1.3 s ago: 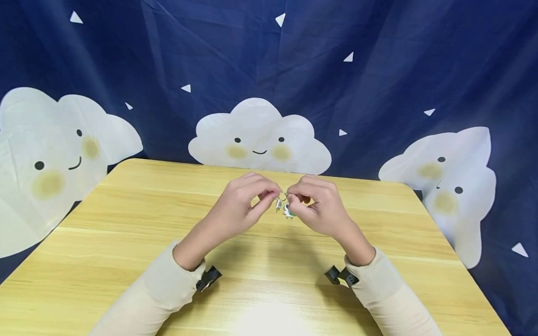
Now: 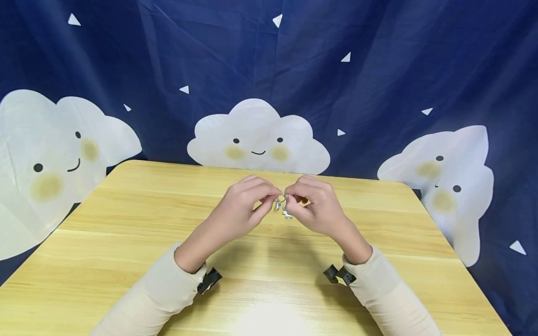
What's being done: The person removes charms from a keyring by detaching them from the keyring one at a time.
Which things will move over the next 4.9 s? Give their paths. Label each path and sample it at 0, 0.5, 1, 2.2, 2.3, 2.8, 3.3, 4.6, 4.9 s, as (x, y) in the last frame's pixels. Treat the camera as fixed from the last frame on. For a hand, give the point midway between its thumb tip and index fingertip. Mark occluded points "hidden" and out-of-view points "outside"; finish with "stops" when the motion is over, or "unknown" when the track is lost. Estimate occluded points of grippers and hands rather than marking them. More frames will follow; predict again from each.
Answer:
small silver keys: (277, 204) (278, 203) (278, 203) (277, 206) (276, 207) (275, 206) (270, 208) (257, 215) (256, 211)
left hand: (276, 197) (277, 195) (277, 196) (276, 195) (277, 196) (276, 196) (270, 198) (252, 209) (251, 207)
right hand: (288, 198) (290, 198) (289, 199) (287, 200) (286, 200) (288, 199) (282, 201) (268, 208) (268, 206)

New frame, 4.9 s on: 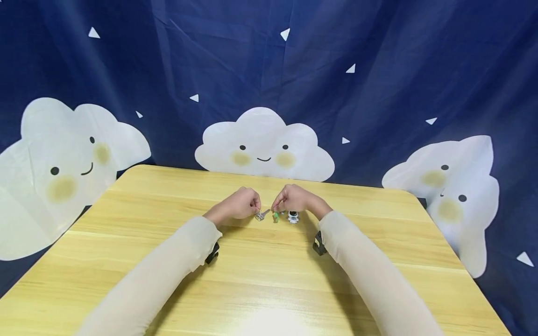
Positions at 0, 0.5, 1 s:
right hand: (272, 212) (273, 208) (274, 200)

